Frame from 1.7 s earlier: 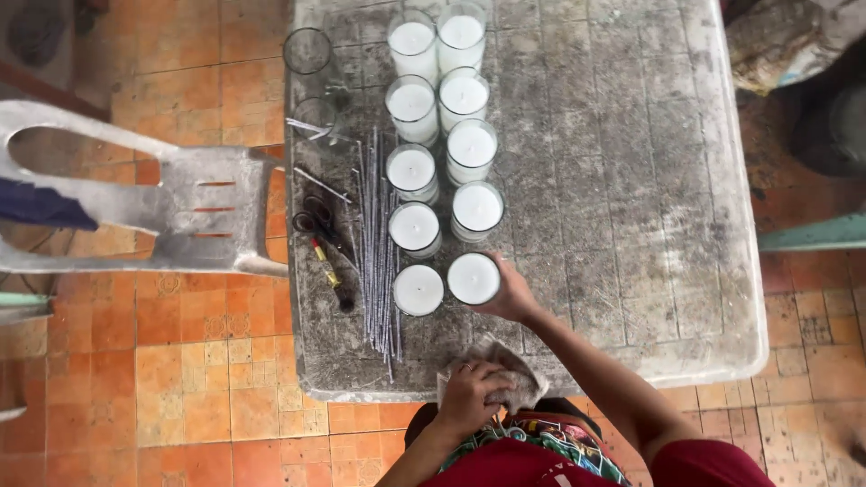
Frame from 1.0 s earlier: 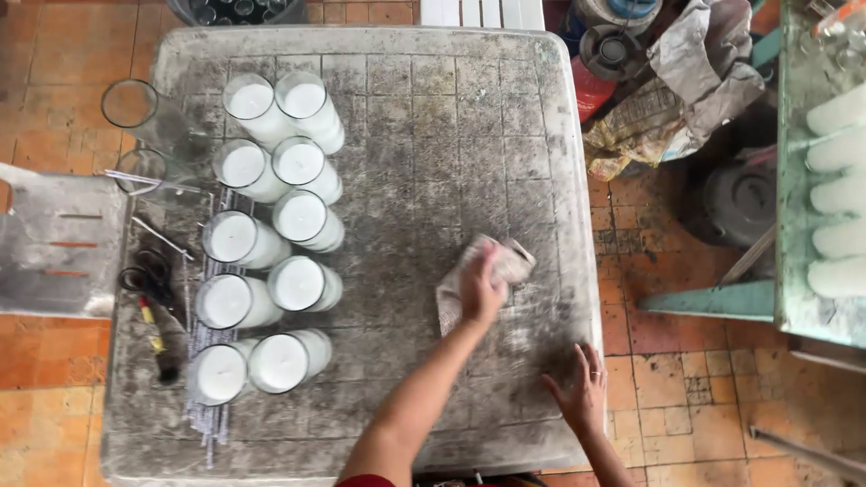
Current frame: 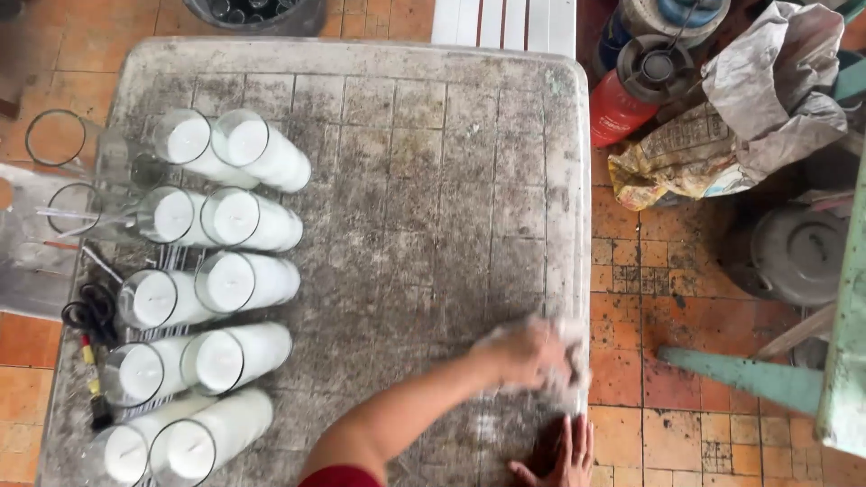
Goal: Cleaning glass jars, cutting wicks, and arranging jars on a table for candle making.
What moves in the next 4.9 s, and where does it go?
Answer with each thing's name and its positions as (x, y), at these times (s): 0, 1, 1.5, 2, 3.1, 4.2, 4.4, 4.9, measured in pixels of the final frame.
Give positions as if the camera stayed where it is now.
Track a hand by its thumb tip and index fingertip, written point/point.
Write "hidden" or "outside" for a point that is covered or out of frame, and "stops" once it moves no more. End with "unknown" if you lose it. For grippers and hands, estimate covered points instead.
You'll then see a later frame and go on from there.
beige cleaning rag: (548, 358) outside outside outside (100, 430) outside outside outside
left hand: (550, 370)/(560, 373) outside outside outside outside outside outside outside
right hand: (511, 459)/(571, 421) outside unknown

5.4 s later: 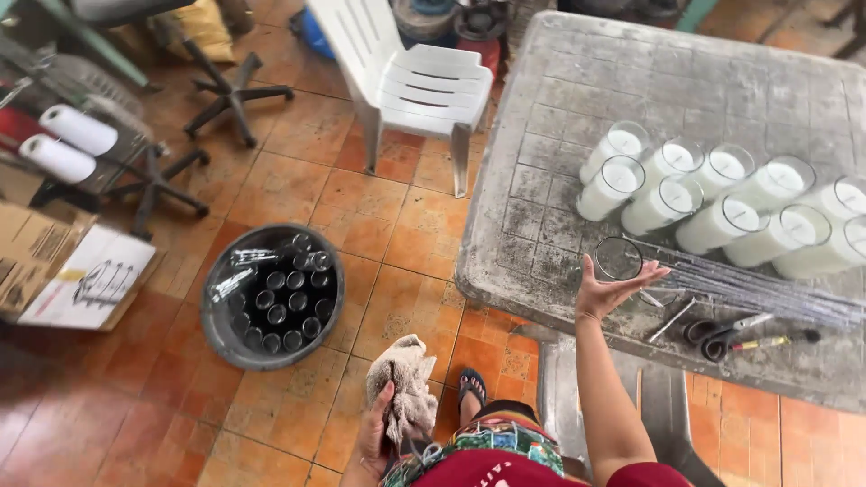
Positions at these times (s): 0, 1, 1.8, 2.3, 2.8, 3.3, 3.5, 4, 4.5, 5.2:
beige cleaning rag: (403, 390) (432, 176) (379, 134) (401, 70) (461, 39) (461, 45) (417, 58) (252, 222) (248, 303) (254, 306)
empty clear glass jar: (613, 268) (514, 209) (410, 130) (509, 93) (600, 85) (609, 75) (605, 96) stops
left hand: (393, 381)/(418, 384) (440, 165)/(439, 158) (394, 86)/(420, 119) (406, 42)/(416, 73) (478, 20)/(477, 46) (473, 26)/(468, 50) (424, 37)/(424, 60) (238, 194)/(257, 223) (228, 288)/(251, 301) (235, 303)/(253, 308)
right hand: (587, 249)/(662, 270) (518, 193)/(499, 172) (378, 107)/(418, 72) (476, 74)/(517, 66) (582, 59)/(613, 67) (590, 57)/(626, 69) (576, 92)/(605, 106) (334, 151)/(338, 131) (316, 265)/(319, 252) (306, 269)/(310, 245)

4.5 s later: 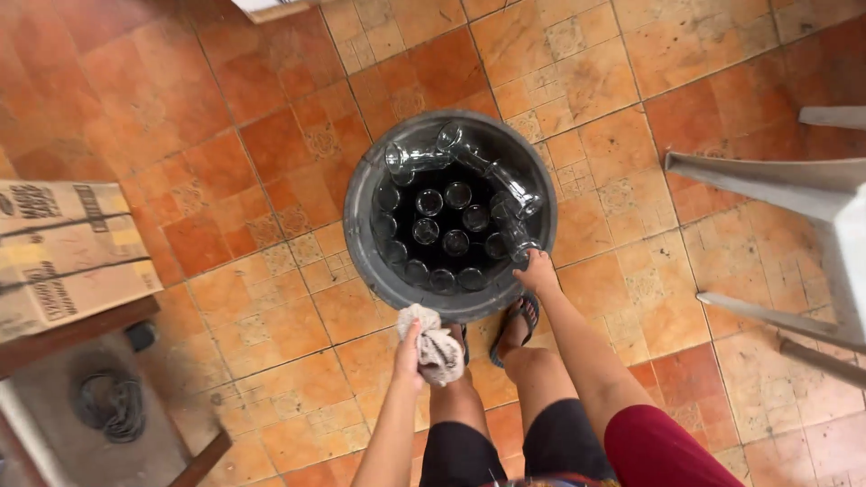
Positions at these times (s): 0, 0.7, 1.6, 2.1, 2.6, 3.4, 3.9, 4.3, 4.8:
beige cleaning rag: (433, 346) (411, 326) hidden hidden hidden hidden hidden hidden outside
empty clear glass jar: (516, 237) (500, 245) outside outside outside outside outside outside outside
left hand: (431, 311)/(433, 322) (416, 308)/(424, 311) outside outside unknown
right hand: (512, 274)/(528, 255) (499, 270)/(531, 243) outside outside unknown

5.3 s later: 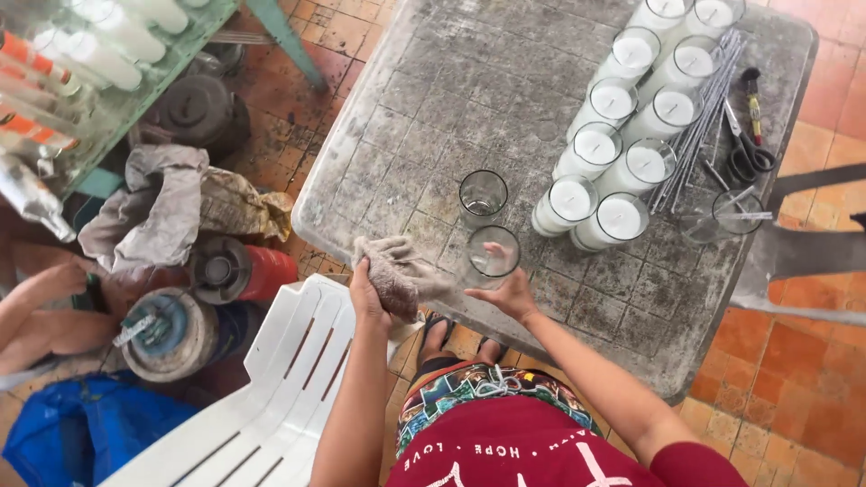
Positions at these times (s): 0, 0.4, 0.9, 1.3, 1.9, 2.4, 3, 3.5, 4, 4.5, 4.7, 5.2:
beige cleaning rag: (399, 275) (341, 220) (332, 178) (340, 153) (340, 153) (340, 153) (375, 147) (375, 91) (329, 98) (403, 185) (495, 238) outside
empty clear glass jar: (482, 199) (482, 199) (482, 199) (482, 198) (468, 181) (440, 179) (454, 181) (483, 202) (468, 188) (449, 185) stops
empty clear glass jar: (491, 260) (415, 215) (421, 199) (422, 186) (428, 167) (393, 163) stops
left hand: (370, 256)/(379, 251) (310, 223)/(328, 226) (361, 201)/(369, 199) (421, 199)/(383, 164) (425, 179)/(399, 143) (392, 172)/(364, 152) (407, 207)/(402, 202) (427, 210)/(433, 194) (409, 205)/(418, 186) (406, 245)/(420, 234) (440, 255)/(454, 250) outside
right hand: (460, 295)/(487, 245) (401, 241)/(436, 205) (400, 209)/(439, 186) (447, 208)/(497, 188) (437, 192)/(472, 162) (411, 186)/(451, 165) (422, 189)/(465, 165) (506, 188)/(457, 170) (476, 171)/(458, 152) (434, 207)/(475, 177) (467, 243)/(493, 223) outside/(530, 483)

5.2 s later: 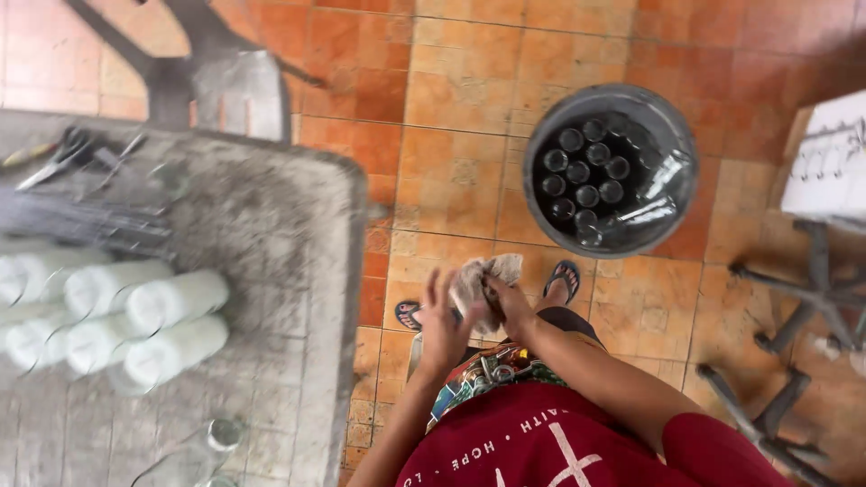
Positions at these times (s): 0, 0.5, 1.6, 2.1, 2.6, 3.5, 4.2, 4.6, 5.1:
beige cleaning rag: (484, 287) (701, 192) (761, 167) outside outside outside outside outside outside
empty clear glass jar: hidden (643, 211) (659, 212) (816, 155) (750, 307) (296, 460) (253, 453) (258, 436) (248, 431)
left hand: (477, 315)/(455, 277) (622, 258)/(596, 239) (643, 229)/(607, 219) (804, 218)/(823, 207) (659, 328)/(621, 301) outside outside outside (405, 413)/(408, 401)
right hand: (475, 278)/(475, 285) (638, 245)/(638, 241) (664, 200)/(652, 215) (838, 151)/(787, 152) (805, 352)/(711, 262) outside/(278, 463) outside/(227, 470) (278, 478)/(239, 446) (489, 323)/(469, 317)

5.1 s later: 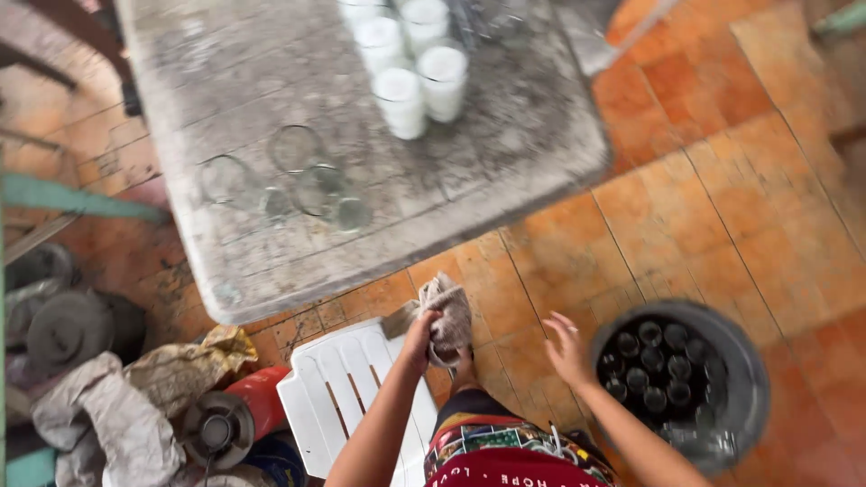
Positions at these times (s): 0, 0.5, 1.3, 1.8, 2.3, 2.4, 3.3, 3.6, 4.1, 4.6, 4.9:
beige cleaning rag: (444, 318) (655, 434) (648, 433) (682, 472) outside outside (484, 445) (502, 355) (397, 238) (413, 201) (419, 178)
empty clear glass jar: (662, 440) (662, 440) (662, 440) (734, 482) outside outside outside (527, 373) (405, 262) (289, 272) (266, 225)
left hand: (446, 313)/(443, 313) (672, 434)/(642, 422) (659, 431)/(639, 420) (690, 469)/(671, 455) outside outside (499, 460)/(480, 431) (486, 349)/(475, 318) (417, 263)/(387, 245) (284, 267)/(280, 258) (299, 230)/(243, 230)
right hand: (549, 345)/(545, 325) outside (663, 447)/(664, 421) outside/(737, 483) outside outside outside/(561, 440) (558, 404)/(497, 343) (430, 291)/(403, 242) (436, 192)/(428, 177) (449, 171)/(437, 151)

